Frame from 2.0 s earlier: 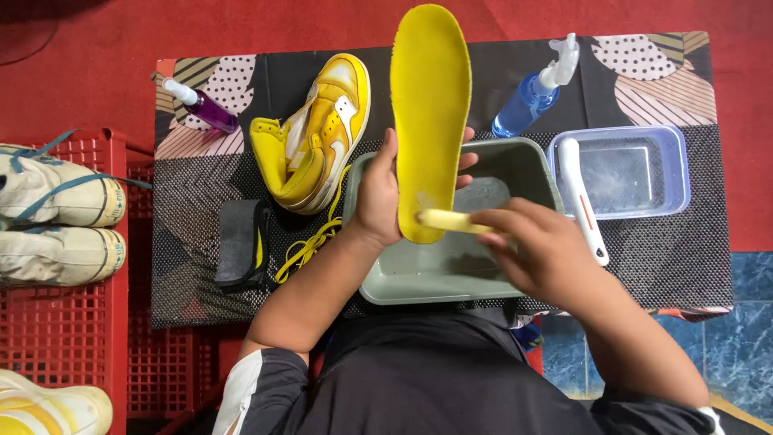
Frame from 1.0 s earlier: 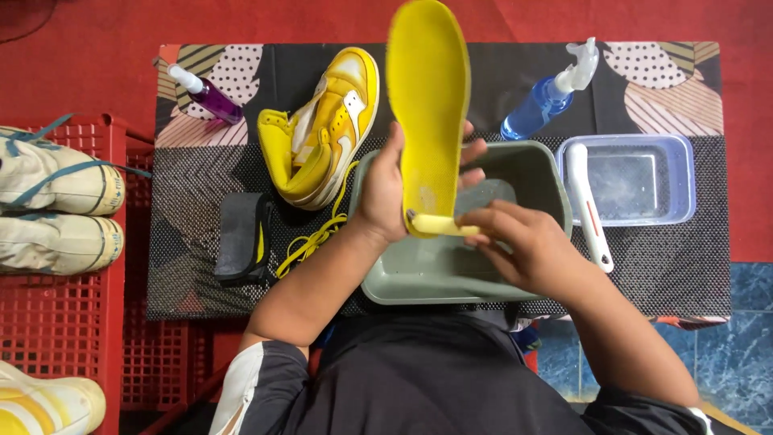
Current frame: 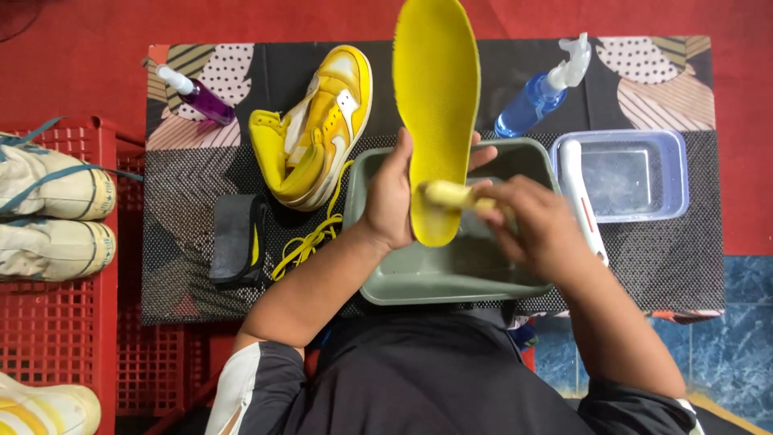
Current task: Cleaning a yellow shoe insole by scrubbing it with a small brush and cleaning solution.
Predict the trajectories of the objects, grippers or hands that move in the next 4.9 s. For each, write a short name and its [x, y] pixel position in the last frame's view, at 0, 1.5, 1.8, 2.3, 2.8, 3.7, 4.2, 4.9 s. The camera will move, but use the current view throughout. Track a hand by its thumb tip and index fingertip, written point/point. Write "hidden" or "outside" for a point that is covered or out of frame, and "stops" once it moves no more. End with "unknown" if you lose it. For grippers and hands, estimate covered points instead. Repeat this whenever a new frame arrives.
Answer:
small pale yellow scrub brush: [463, 196] [475, 198] [457, 224] [467, 200] [457, 219] [449, 230] [470, 196] [452, 218]
left hand: [405, 128]/[461, 127] [394, 125]/[449, 122] [392, 123]/[443, 122] [391, 126]/[448, 122] [394, 125]/[450, 126] [387, 122]/[450, 118] [393, 121]/[456, 117] [393, 119]/[454, 121]
right hand: [484, 215]/[473, 192] [501, 213]/[491, 194] [482, 235]/[472, 218] [489, 218]/[481, 196] [480, 234]/[469, 216] [473, 241]/[459, 223] [493, 211]/[486, 190] [475, 229]/[463, 213]

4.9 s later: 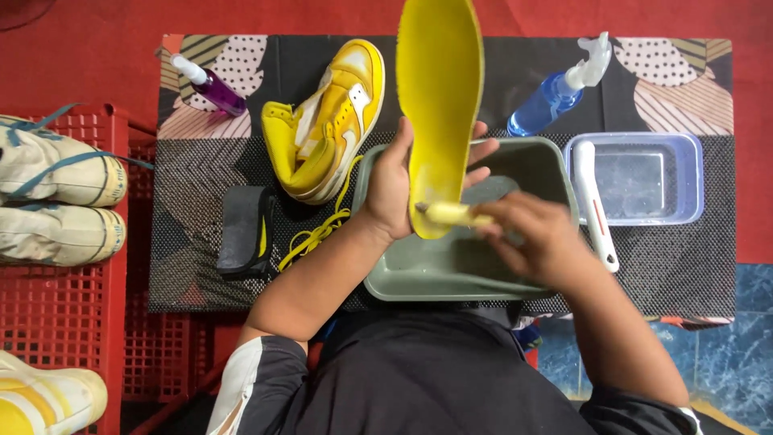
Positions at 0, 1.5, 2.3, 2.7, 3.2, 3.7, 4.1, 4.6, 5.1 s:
yellow shoe insole: [440, 111] [473, 129] [469, 142] [455, 139] [467, 144] [464, 142] [467, 144] [464, 142] [457, 141]
small pale yellow scrub brush: [460, 215] [484, 170] [497, 156] [486, 179] [494, 166] [501, 163] [500, 172] [498, 167] [462, 201]
left hand: [404, 113]/[466, 117] [431, 119]/[486, 134] [434, 124]/[491, 139] [418, 110]/[484, 119] [435, 121]/[486, 133] [427, 115]/[487, 132] [437, 119]/[491, 138] [432, 121]/[483, 134] [419, 121]/[478, 130]
right hand: [483, 227]/[472, 210] [503, 190]/[499, 172] [519, 177]/[513, 158] [511, 197]/[506, 179] [517, 185]/[511, 167] [523, 180]/[517, 161] [521, 189]/[515, 169] [521, 187]/[515, 168] [483, 216]/[471, 200]

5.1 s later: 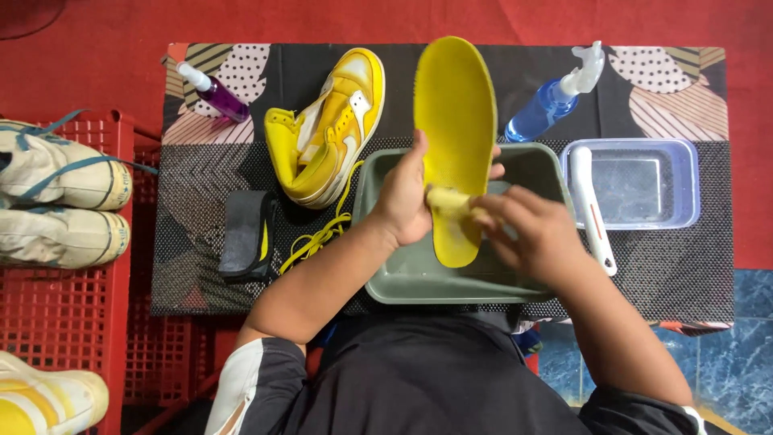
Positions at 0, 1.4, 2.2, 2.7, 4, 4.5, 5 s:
yellow shoe insole: [457, 147] [452, 154] [474, 163] [460, 158] [460, 150] [441, 123] [432, 119]
small pale yellow scrub brush: [461, 205] [458, 209] [478, 181] [463, 198] [506, 184] [457, 239] [456, 235]
left hand: [420, 129]/[477, 137] [416, 127]/[480, 141] [443, 134]/[491, 152] [424, 133]/[484, 144] [427, 122]/[481, 133] [401, 116]/[463, 118] [393, 116]/[457, 115]
right hand: [482, 221]/[471, 205] [474, 227]/[466, 206] [497, 205]/[491, 188] [483, 218]/[474, 200] [524, 206]/[518, 184] [482, 251]/[467, 237] [483, 249]/[467, 229]

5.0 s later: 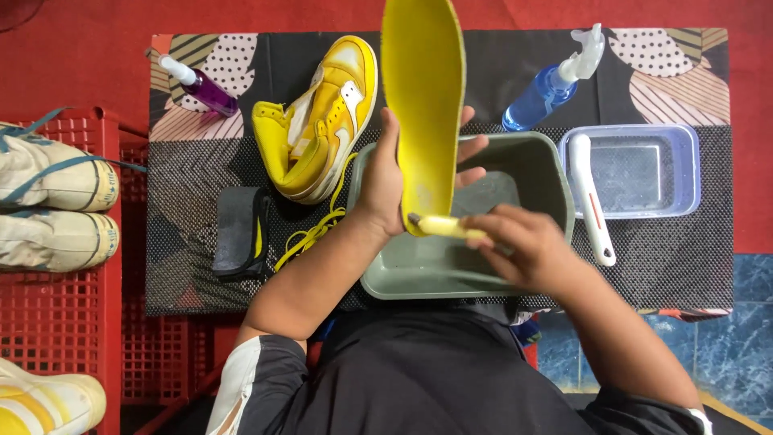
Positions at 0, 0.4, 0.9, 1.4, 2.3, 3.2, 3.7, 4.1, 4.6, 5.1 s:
yellow shoe insole: [425, 109] [408, 103] [412, 105] [418, 111] [472, 133] [461, 140] [459, 138] [447, 133] [425, 118] [427, 112]
small pale yellow scrub brush: [452, 228] [444, 226] [445, 226] [452, 229] [519, 138] [480, 198] [502, 166] [486, 200] [458, 235] [454, 253]
left hand: [384, 106]/[450, 104] [372, 102]/[434, 93] [374, 102]/[437, 94] [379, 108]/[437, 101] [443, 133]/[489, 140] [428, 120]/[486, 133] [424, 123]/[471, 137] [416, 119]/[462, 132] [387, 108]/[441, 108] [389, 108]/[445, 109]
right hand: [479, 242]/[463, 222] [463, 240]/[452, 220] [463, 243]/[456, 219] [472, 244]/[464, 223] [536, 159]/[535, 137] [508, 217]/[504, 201] [524, 189]/[516, 170] [513, 219]/[504, 200] [484, 248]/[471, 234] [474, 259]/[463, 249]

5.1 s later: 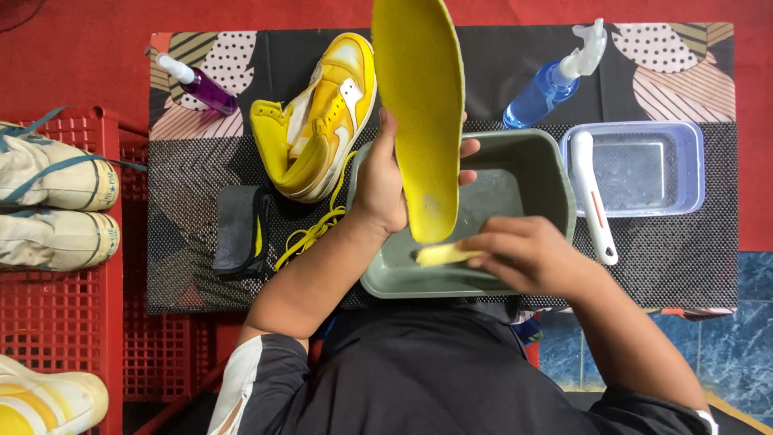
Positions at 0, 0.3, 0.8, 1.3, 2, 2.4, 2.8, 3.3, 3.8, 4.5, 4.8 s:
small pale yellow scrub brush: [452, 254] [451, 240] [454, 247] [453, 230] [467, 234] [464, 241] [458, 248] [464, 227] [459, 210] [450, 261] [450, 223]
left hand: [386, 108]/[442, 108] [383, 110]/[443, 112] [390, 106]/[432, 102] [390, 107]/[430, 107] [388, 106]/[434, 106] [395, 105]/[440, 112] [391, 105]/[436, 113] [399, 110]/[442, 116] [401, 106]/[458, 122] [381, 100]/[457, 110] [393, 106]/[448, 113]
right hand: [472, 260]/[460, 249] [476, 247]/[460, 239] [477, 245]/[467, 250] [482, 231]/[468, 234] [494, 240]/[483, 240] [491, 243]/[474, 243] [480, 246]/[467, 246] [495, 238]/[484, 236] [486, 219]/[474, 214] [465, 257]/[458, 259] [478, 229]/[465, 227]

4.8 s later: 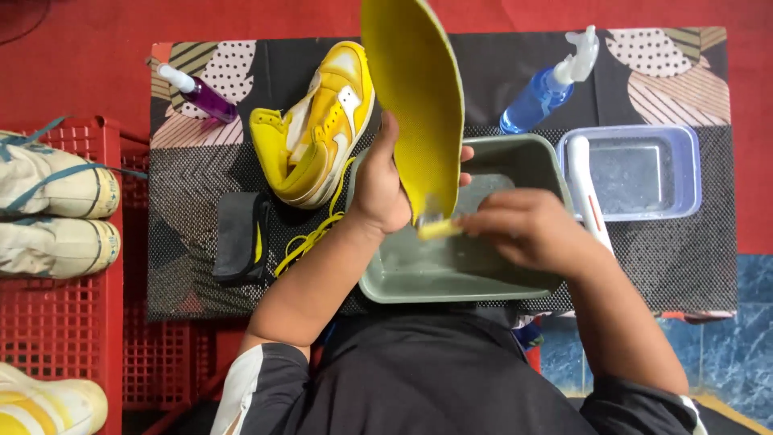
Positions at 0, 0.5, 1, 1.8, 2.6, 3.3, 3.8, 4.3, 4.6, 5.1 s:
small pale yellow scrub brush: [449, 226] [451, 227] [453, 247] [456, 234] [486, 202] [476, 245] [482, 204] [485, 245] [463, 230] [462, 247]
left hand: [390, 110]/[445, 116] [384, 107]/[437, 116] [389, 105]/[444, 114] [384, 110]/[430, 114] [388, 108]/[451, 105] [385, 107]/[433, 115] [393, 107]/[449, 108] [387, 105]/[431, 107] [392, 111]/[432, 116] [390, 110]/[433, 116]
right hand: [478, 231]/[464, 229] [478, 233]/[463, 232] [478, 245]/[472, 245] [484, 241]/[472, 236] [510, 215]/[495, 201] [500, 246]/[487, 244] [512, 214]/[497, 195] [506, 246]/[495, 242] [491, 235]/[477, 229] [482, 248]/[471, 246]

